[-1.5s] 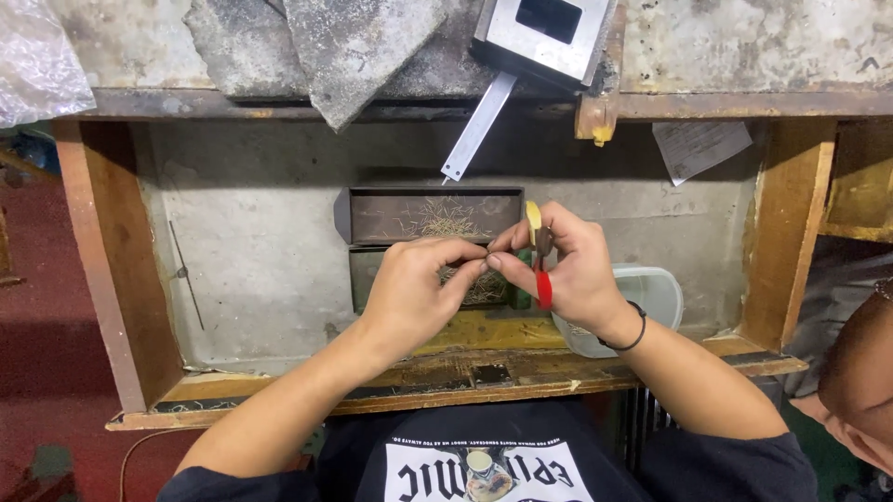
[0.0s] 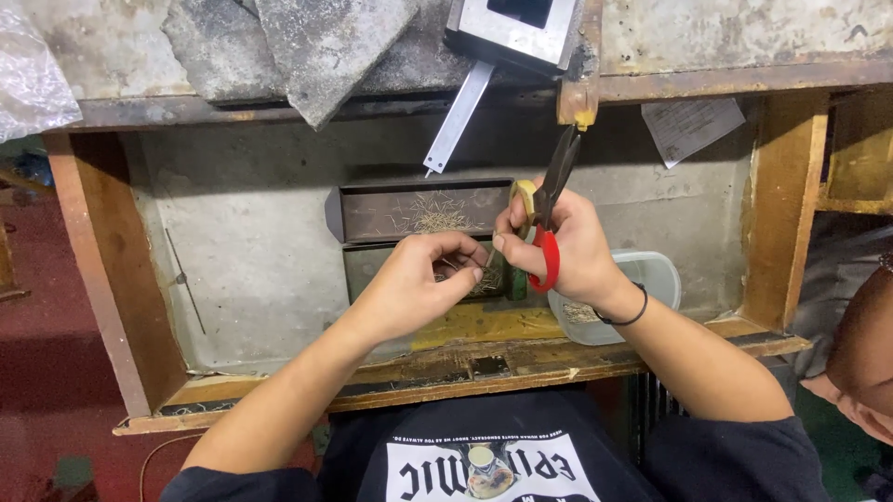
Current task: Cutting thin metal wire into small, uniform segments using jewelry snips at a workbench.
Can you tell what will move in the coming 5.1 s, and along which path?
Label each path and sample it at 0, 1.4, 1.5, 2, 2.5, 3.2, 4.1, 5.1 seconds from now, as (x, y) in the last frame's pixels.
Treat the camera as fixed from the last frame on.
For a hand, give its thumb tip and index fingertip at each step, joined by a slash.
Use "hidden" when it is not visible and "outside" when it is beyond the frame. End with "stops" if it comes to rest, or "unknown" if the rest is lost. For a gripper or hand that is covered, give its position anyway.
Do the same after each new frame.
snips with red and yellow handles: (541, 216) (577, 237) (572, 245) (560, 252) (556, 252) (555, 257) (565, 211) (722, 289)
bunch of thin metal wires: (491, 258) (475, 243) (473, 240) (472, 238) (470, 240) (464, 239) (485, 159) (652, 214)
left hand: (479, 271)/(485, 266) (474, 252)/(478, 241) (472, 249)/(476, 239) (469, 247)/(474, 235) (468, 248)/(474, 236) (462, 249)/(469, 233) (484, 171)/(484, 158) (650, 222)/(650, 219)
right hand: (497, 242)/(512, 226) (559, 266)/(610, 237) (560, 268)/(619, 247) (557, 263)/(606, 243) (545, 268)/(601, 245) (551, 275)/(582, 262) (555, 233)/(587, 234) (704, 316)/(720, 336)

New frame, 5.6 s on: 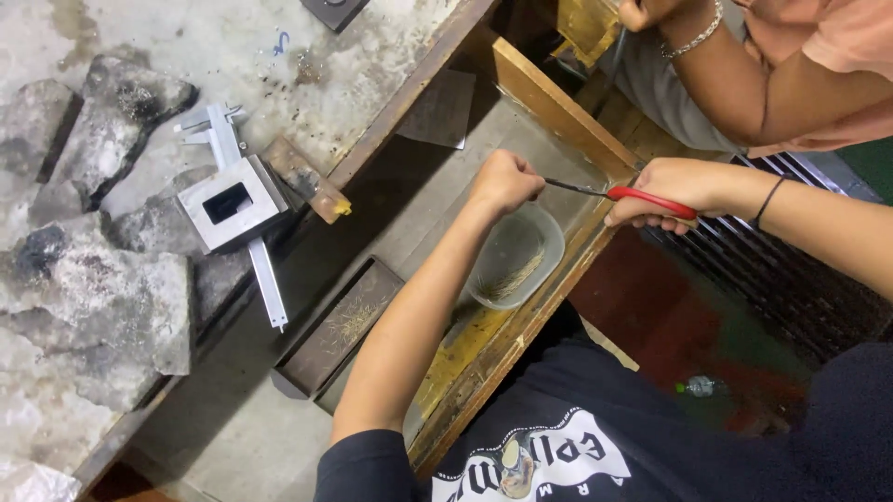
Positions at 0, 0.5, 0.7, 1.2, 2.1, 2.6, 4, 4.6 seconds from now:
snips with red and yellow handles: (617, 194) (625, 188) (621, 190) (628, 187) (394, 264) (372, 279) (371, 285) (382, 301)
bunch of thin metal wires: hidden hidden hidden (537, 171) (364, 333) (353, 335) (357, 330) (372, 332)
left hand: (535, 190)/(535, 196) (552, 182)/(552, 190) (548, 186)/(548, 191) (533, 177)/(537, 171) (358, 347)/(361, 336) (351, 346)/(351, 336) (359, 338)/(357, 329) (373, 339)/(375, 330)
right hand: (605, 223)/(645, 224) (611, 220)/(648, 221) (610, 221)/(649, 223) (614, 218)/(643, 225) (370, 329)/(380, 303) (359, 329)/(364, 310) (360, 329)/(359, 305) (372, 328)/(366, 312)

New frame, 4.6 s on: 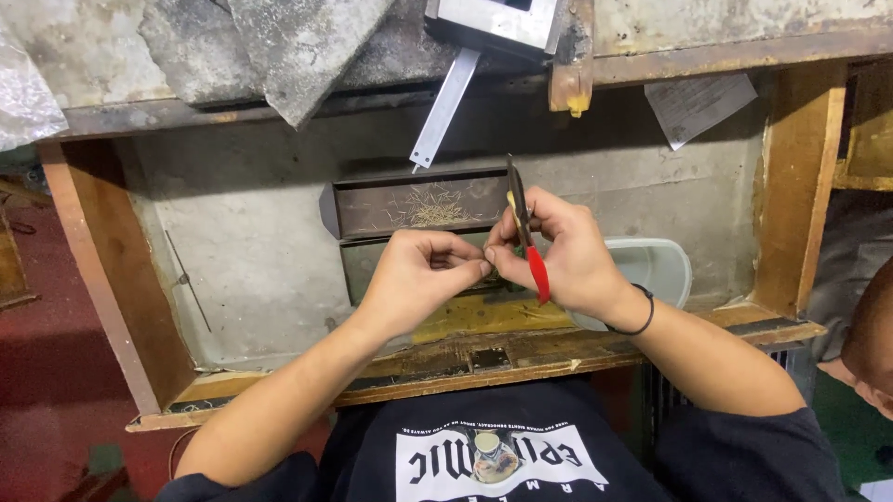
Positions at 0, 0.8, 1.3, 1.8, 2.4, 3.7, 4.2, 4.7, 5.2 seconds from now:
snips with red and yellow handles: (527, 240) (531, 262) (509, 252) (544, 228) (545, 230) (556, 254) (584, 284) (616, 311) (657, 305)
bunch of thin metal wires: (487, 258) (469, 243) (465, 244) (451, 239) (450, 242) (465, 250) (511, 266) (543, 289) (576, 289)
left hand: (482, 265)/(487, 257) (472, 253)/(475, 240) (469, 257)/(466, 242) (449, 251)/(454, 238) (447, 252)/(452, 242) (459, 264)/(467, 238) (504, 279)/(514, 244) (543, 306)/(552, 271) (567, 304)/(602, 268)
right hand: (489, 253)/(504, 236) (478, 266)/(507, 247) (474, 269)/(486, 236) (544, 263)/(587, 225) (585, 234)/(593, 220) (577, 276)/(590, 264) (595, 311)/(613, 298) (626, 339)/(646, 337) (667, 332)/(719, 337)

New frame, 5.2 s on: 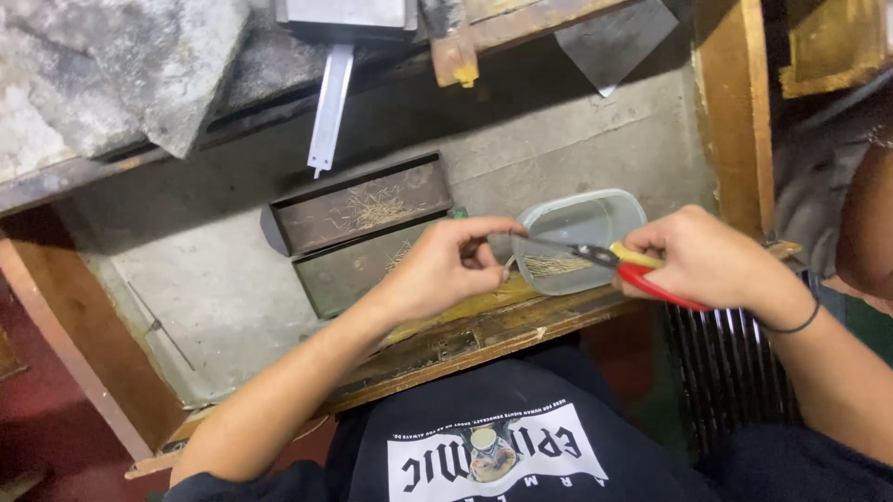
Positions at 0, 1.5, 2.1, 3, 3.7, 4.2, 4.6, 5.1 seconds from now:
snips with red and yellow handles: (608, 258) (437, 321) (434, 317) (439, 316) (437, 305) (452, 203) (478, 183) (473, 192)
bunch of thin metal wires: (509, 259) (388, 251) (385, 246) (391, 252) (404, 261) (410, 258) (421, 242) (418, 245)
left hand: (502, 276)/(531, 233) (396, 265)/(380, 229) (395, 258)/(394, 240) (400, 259)/(401, 249) (398, 267)/(403, 270) (406, 269)/(409, 271) (411, 273)/(416, 263) (423, 260)/(413, 247)
right hand: (624, 283)/(672, 277) (386, 286)/(414, 279) (384, 272)/(409, 272) (388, 281)/(413, 275) (392, 279)/(419, 268) (415, 255)/(433, 233) (422, 225)/(449, 210) (417, 230)/(443, 219)

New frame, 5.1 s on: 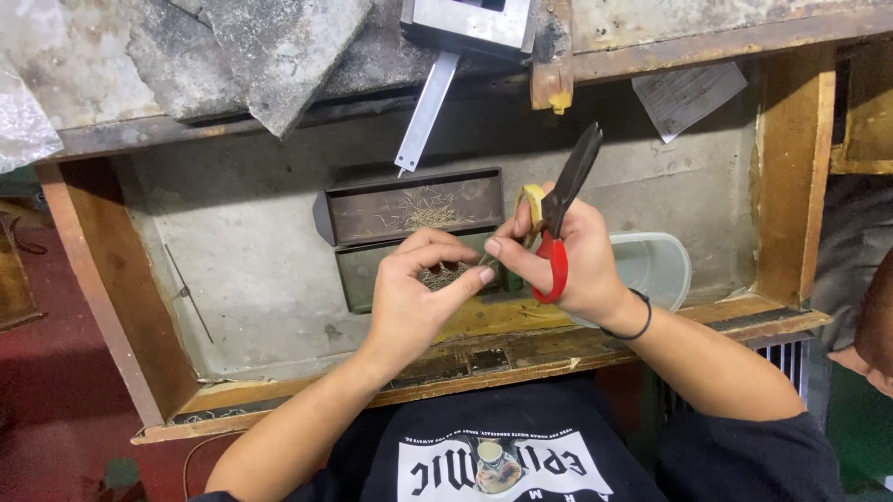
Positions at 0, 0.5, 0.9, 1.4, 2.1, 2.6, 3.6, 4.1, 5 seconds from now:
snips with red and yellow handles: (553, 218) (513, 206) (547, 167) (557, 178) (553, 181) (551, 186) (509, 226) (514, 231) (554, 213)
bunch of thin metal wires: (487, 259) (446, 253) (409, 231) (405, 198) (407, 187) stops
left hand: (490, 274)/(480, 260) (448, 261)/(445, 265) (412, 244)/(408, 253) (407, 211)/(401, 222) (408, 199)/(400, 210) stops
right hand: (489, 244)/(518, 239) (445, 244)/(473, 231) (481, 201)/(504, 185) (507, 198)/(530, 190) (506, 200)/(525, 191) (506, 203)/(525, 192) (506, 247)/(554, 239) (509, 256)/(565, 242) (538, 237)/(597, 232)

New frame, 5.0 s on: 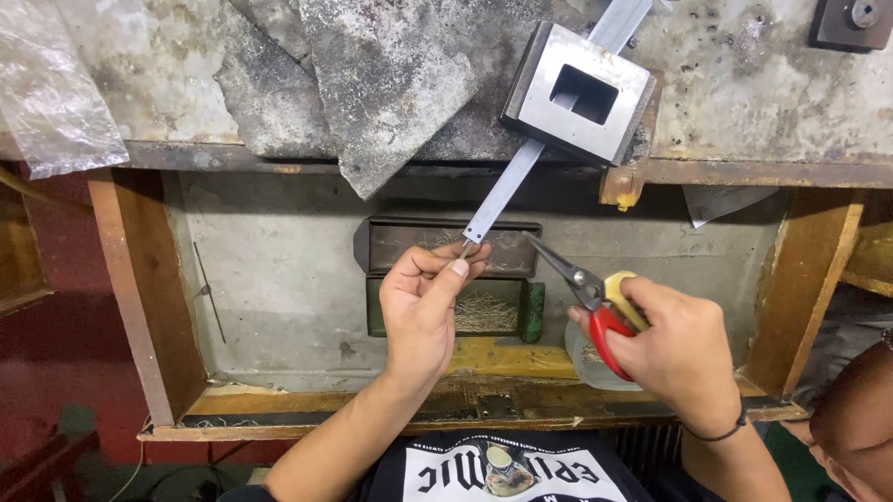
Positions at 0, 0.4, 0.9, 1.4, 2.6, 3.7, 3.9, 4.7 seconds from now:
snips with red and yellow handles: (593, 294) (595, 298) (585, 304) (559, 309) (537, 293) (533, 324) (533, 327) (531, 318)
bunch of thin metal wires: (465, 250) (465, 251) (465, 251) (463, 252) (463, 255) (470, 291) (470, 295) hidden
left hand: (461, 264)/(451, 275) (464, 264)/(453, 269) (465, 263)/(454, 269) (465, 264)/(454, 270) (462, 266)/(454, 270) (470, 299)/(455, 308) (471, 302)/(456, 311) (467, 313)/(454, 319)
right hand: (573, 314)/(631, 323) (581, 322)/(616, 311) (575, 326)/(601, 312) (550, 343)/(567, 326) (517, 325)/(535, 310) (521, 349)/(551, 350) (520, 350)/(553, 351) (518, 338)/(554, 348)

